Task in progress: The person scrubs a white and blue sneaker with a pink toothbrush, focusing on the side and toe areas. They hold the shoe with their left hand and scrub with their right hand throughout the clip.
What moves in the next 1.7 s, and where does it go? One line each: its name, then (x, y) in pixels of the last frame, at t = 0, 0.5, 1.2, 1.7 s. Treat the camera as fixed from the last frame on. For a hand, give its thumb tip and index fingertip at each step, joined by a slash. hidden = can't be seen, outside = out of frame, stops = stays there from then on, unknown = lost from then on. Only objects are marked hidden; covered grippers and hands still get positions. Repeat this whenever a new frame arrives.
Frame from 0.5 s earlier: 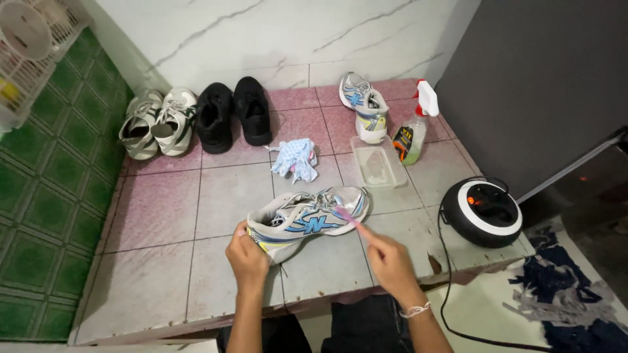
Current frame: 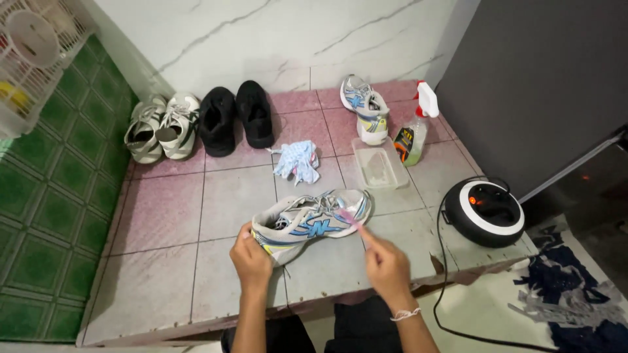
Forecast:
pink toothbrush: (355, 223) (382, 212) (370, 219) (361, 223)
right hand: (372, 249)/(360, 224) (393, 239)/(386, 217) (384, 244)/(376, 221) (379, 246)/(369, 223)

